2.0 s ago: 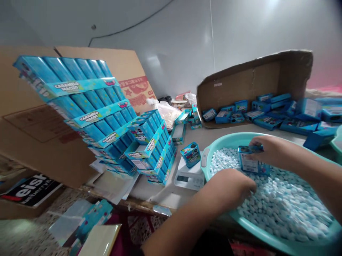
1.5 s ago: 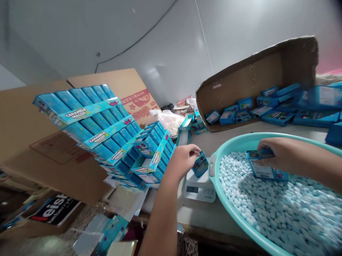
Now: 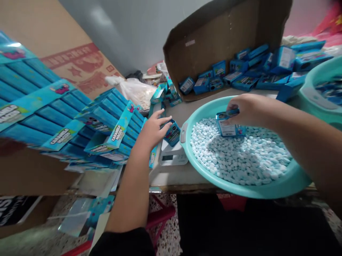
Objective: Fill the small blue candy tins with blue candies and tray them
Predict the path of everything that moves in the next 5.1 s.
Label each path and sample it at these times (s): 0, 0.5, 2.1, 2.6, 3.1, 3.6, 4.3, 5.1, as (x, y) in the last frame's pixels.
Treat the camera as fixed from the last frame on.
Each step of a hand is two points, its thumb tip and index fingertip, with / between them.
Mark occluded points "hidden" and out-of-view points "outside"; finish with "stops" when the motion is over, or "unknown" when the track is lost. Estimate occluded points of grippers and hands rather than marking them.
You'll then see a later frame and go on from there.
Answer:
left hand: (171, 124)/(172, 118) (124, 135)/(104, 121) (223, 158)/(227, 157) (171, 122)/(171, 120) (175, 122)/(176, 124) (198, 129)/(197, 124) (222, 158)/(223, 161) (173, 122)/(174, 123)

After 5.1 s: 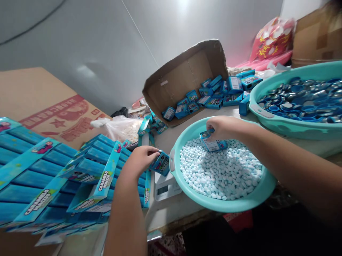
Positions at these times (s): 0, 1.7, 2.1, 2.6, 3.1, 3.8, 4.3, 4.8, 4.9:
small blue candy tin: (161, 164) (161, 164) (161, 164) (161, 164) (161, 164) (161, 164) (159, 163) (49, 187) (65, 184)
left hand: (160, 153)/(162, 153) (218, 183)/(220, 185) (164, 158)/(169, 154) (160, 153)/(162, 153) (112, 195)/(112, 186) (136, 185)/(130, 183) (161, 163)/(146, 155) (47, 191)/(16, 181) (54, 187)/(36, 177)

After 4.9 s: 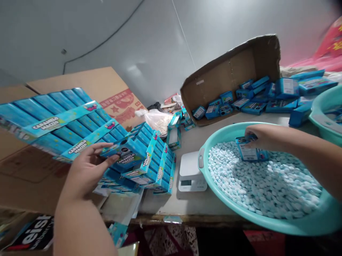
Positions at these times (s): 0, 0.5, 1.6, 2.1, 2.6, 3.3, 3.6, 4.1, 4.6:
small blue candy tin: (123, 154) (126, 151) (129, 160) (129, 155) stops
small blue candy tin: (252, 149) (251, 149) (187, 156) (187, 156) (187, 156) (184, 145) (200, 135) (197, 140) (186, 154)
left hand: (121, 153)/(110, 143) (121, 153)/(112, 151) (138, 156)/(107, 149) (178, 210)/(177, 205) (180, 214)/(184, 209) (188, 144)/(181, 138) (213, 144)/(221, 139) (201, 145)/(194, 134) (176, 161)/(174, 155)
right hand: (244, 145)/(249, 139) (244, 144)/(249, 140) (181, 160)/(185, 152) (241, 164)/(235, 160) (254, 168)/(252, 167) (220, 125)/(212, 135) (221, 134)/(213, 141) (222, 126)/(213, 136) (215, 155)/(215, 154)

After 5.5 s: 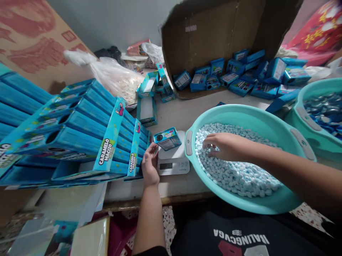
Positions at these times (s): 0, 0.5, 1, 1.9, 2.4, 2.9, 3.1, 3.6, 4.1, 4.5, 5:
white digital scale: (173, 158) (173, 158) (173, 158) (173, 158) (179, 160) (179, 163) stops
left hand: (147, 152)/(153, 144) (165, 147)/(151, 138) (156, 149)/(152, 141) (145, 145)/(156, 141) (149, 145)/(160, 144) unknown
right hand: (209, 154)/(205, 151) (216, 147)/(212, 151) (164, 134)/(163, 138) (217, 162)/(212, 163) (208, 146)/(208, 148) (168, 140)/(171, 141) (173, 135)/(176, 137) (226, 147)/(225, 146) (221, 150)/(219, 149) stops

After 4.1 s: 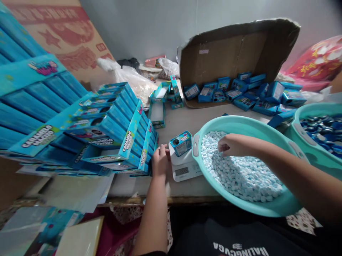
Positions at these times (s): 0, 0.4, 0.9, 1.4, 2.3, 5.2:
small blue candy tin: (181, 144) (182, 142) (181, 144) (144, 157) (72, 130) hidden
left hand: (162, 144)/(168, 146) (184, 146)/(176, 133) (175, 151)/(157, 140) (152, 155)/(137, 146) (103, 117)/(60, 124) unknown
right hand: (224, 155)/(223, 154) (224, 156)/(222, 154) (226, 157)/(221, 155) (227, 158)/(222, 158) (224, 164)/(219, 159) (328, 130)/(317, 129)

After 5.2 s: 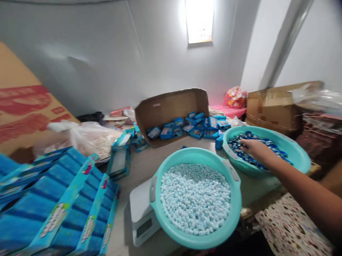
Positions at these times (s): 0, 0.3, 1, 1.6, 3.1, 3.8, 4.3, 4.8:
handful of blue tin lids: (243, 145) (192, 174) (178, 179) (182, 170) (186, 168) (185, 169) (185, 168) (182, 175)
right hand: (241, 145)/(238, 145) (190, 177)/(188, 177) (173, 187)/(176, 185) (175, 175)/(179, 175) (177, 171)/(181, 173) (176, 173)/(180, 175) (177, 172)/(181, 173) (175, 180)/(176, 179)

